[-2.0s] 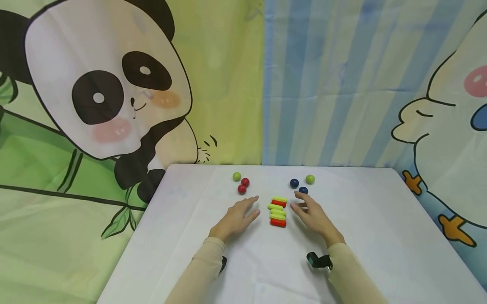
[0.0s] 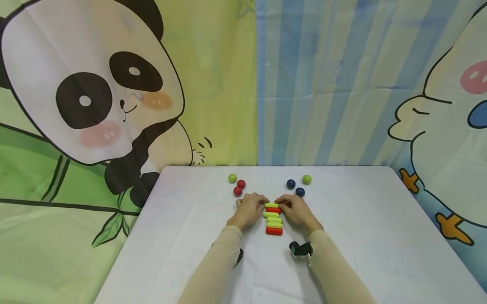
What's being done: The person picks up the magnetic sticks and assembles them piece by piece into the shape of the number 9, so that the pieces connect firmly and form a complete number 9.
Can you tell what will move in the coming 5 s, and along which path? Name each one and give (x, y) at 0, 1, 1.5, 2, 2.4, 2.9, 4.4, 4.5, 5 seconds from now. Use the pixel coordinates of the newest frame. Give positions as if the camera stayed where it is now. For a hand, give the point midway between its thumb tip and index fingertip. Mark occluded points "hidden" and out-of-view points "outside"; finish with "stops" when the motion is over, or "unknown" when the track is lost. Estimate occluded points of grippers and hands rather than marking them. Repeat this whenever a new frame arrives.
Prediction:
dark blue ball: (300, 193) (300, 193) (300, 193) (300, 193) (299, 192) (298, 192) (289, 197) (287, 197) (281, 199)
right hand: (277, 205) (274, 201) (273, 201) (273, 200) (276, 195) (287, 192) (288, 197) (285, 199) (281, 199)

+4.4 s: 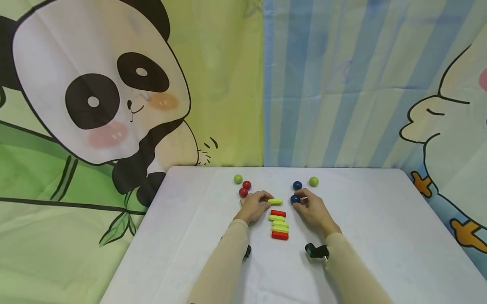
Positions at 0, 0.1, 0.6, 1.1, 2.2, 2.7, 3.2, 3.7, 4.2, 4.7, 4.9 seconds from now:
red ball: (243, 193) (243, 193) (243, 193) (243, 193) hidden (243, 193) (243, 192) (244, 192) (247, 195) (259, 198) (263, 198)
left hand: (270, 202) (269, 203) (270, 202) (270, 202) (256, 194) (246, 193) (244, 194) (244, 194) (247, 196) (257, 199) (260, 199)
right hand: (294, 199) (291, 201) (287, 201) stops

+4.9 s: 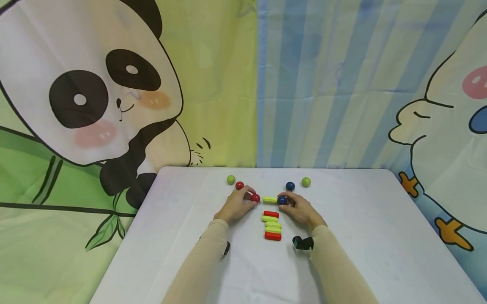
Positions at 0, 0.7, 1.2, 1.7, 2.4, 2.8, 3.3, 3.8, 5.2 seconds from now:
red magnetic stick: (271, 214) (271, 214) (271, 214) (271, 214) (271, 214) (271, 214) (271, 214) (274, 215) (259, 202)
left hand: (253, 200) (256, 199) (257, 200) (256, 195) (269, 198) (272, 207) (271, 213) (274, 217) (260, 204)

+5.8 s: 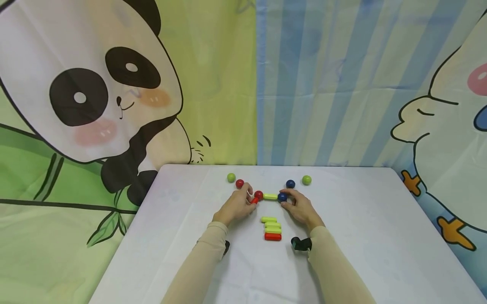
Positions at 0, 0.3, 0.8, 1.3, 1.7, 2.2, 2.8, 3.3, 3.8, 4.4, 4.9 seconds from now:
red ball: (240, 183) (240, 183) (240, 183) (240, 183) (240, 183) (240, 183) (240, 184) (240, 185) (239, 187) (237, 193) (239, 198)
left hand: (252, 201) (250, 203) (254, 204) (255, 204) (254, 204) (249, 196) (243, 190) (242, 190) (241, 190) (239, 195) (240, 198)
right hand: (280, 198) (280, 198) (280, 198) (280, 196) (279, 196) (280, 196) (280, 196) (280, 196) (280, 196) (279, 196) (268, 188)

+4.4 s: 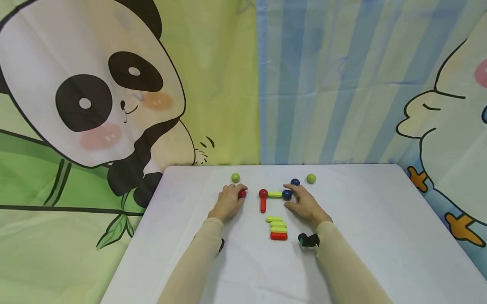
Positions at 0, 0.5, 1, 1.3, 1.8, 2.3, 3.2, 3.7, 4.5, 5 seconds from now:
red ball: (242, 193) (243, 198) (254, 208) (256, 212) (258, 213) (260, 211) stops
left hand: (243, 195) (244, 198) (254, 211) (257, 217) stops
right hand: (283, 195) (272, 188) (264, 195) (263, 199) (262, 206) (261, 202) (272, 191) (283, 194) stops

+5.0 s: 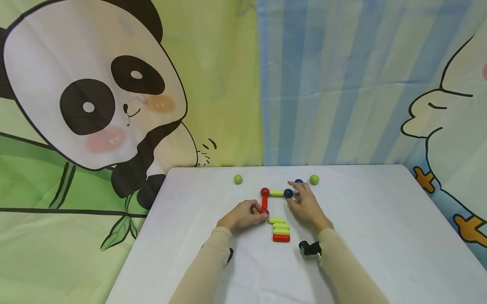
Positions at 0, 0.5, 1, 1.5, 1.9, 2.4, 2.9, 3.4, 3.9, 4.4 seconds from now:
yellow magnetic stick: (277, 220) (277, 220) (275, 220) (276, 219) (279, 218) (283, 214) (285, 212) (281, 212) stops
right hand: (287, 192) (279, 212) (277, 220) (275, 220) (276, 220) (279, 216) (282, 213) (278, 214) stops

